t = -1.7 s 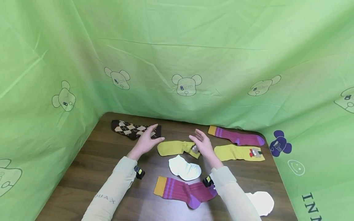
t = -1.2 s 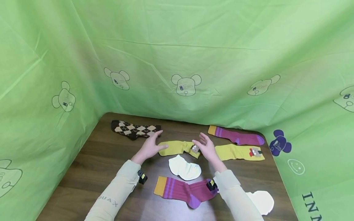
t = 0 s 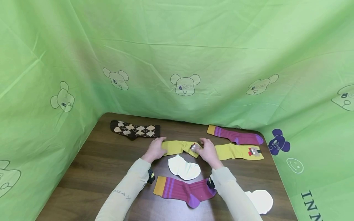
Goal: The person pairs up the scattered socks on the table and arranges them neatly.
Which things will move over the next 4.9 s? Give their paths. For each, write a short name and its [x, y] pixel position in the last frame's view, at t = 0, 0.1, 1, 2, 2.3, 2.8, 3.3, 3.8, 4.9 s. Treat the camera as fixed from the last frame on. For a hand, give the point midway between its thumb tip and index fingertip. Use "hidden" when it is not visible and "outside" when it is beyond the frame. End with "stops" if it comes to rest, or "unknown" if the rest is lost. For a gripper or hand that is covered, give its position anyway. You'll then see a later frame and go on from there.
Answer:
yellow sock with cartoon patch: [178, 147] [177, 147] [178, 148] [178, 145] [179, 145] [178, 143] [175, 141] [170, 142] [163, 143]
left hand: [169, 145] [168, 145] [166, 151] [166, 145] [168, 144] [165, 140] [157, 136] [151, 136] [140, 139]
right hand: [201, 144] [200, 145] [200, 147] [201, 151] [201, 151] [201, 151] [199, 148] [198, 148] [193, 147]

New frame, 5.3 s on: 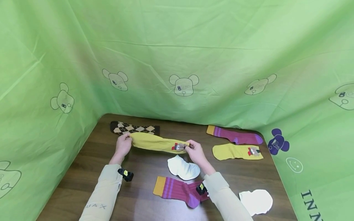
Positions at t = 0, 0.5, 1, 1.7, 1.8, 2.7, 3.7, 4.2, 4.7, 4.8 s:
yellow sock with cartoon patch: [159, 143] [154, 142] [148, 137] [136, 134] [135, 137] [131, 147] stops
left hand: [134, 139] [128, 136] [123, 131] [110, 127] [110, 128] [107, 140] [110, 141] [112, 133] [122, 128] [124, 127]
right hand: [189, 148] [184, 147] [179, 141] [167, 138] [165, 141] [159, 152] [158, 152] [163, 146] [168, 140] [170, 139]

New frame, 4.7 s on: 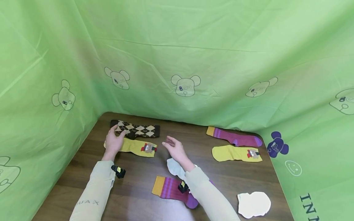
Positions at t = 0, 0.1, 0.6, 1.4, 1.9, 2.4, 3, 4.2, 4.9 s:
yellow sock with cartoon patch: [237, 153] [237, 153] [237, 153] [237, 153] [237, 153] [237, 153] [237, 153] [235, 153] [227, 151]
left hand: [122, 127] [125, 126] [138, 124] [157, 126] [165, 131] [173, 136] [182, 141] [198, 145] [211, 153]
right hand: [168, 140] [170, 139] [180, 136] [199, 133] [215, 135] [234, 137] [252, 142] [254, 155] [247, 154]

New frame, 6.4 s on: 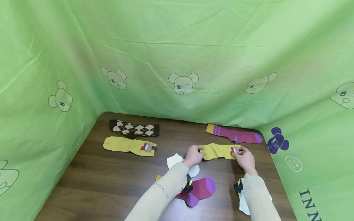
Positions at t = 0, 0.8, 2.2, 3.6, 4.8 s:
yellow sock with cartoon patch: [220, 151] [219, 154] [220, 153] [198, 143] [179, 140]
left hand: [208, 151] [205, 154] [209, 151] [177, 140] [153, 135]
right hand: [242, 151] [241, 154] [239, 156] [221, 145] [206, 147]

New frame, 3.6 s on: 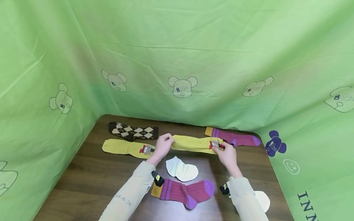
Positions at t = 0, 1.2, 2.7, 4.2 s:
yellow sock with cartoon patch: [196, 144] [178, 141] [150, 135] [129, 142]
left hand: [176, 142] [152, 137] [124, 126] [105, 131]
right hand: [219, 147] [205, 149] [179, 144] [158, 151]

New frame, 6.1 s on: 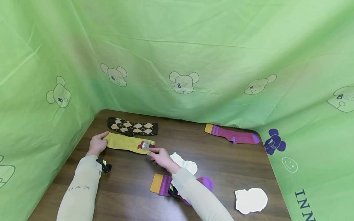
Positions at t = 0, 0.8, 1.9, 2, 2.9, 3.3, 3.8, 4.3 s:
left hand: [108, 136] [109, 130] [130, 115] [132, 115] [150, 123] [157, 127] [162, 131] [168, 138]
right hand: [151, 152] [155, 148] [169, 136] [170, 136] [183, 136] [187, 137] [192, 141] [194, 147]

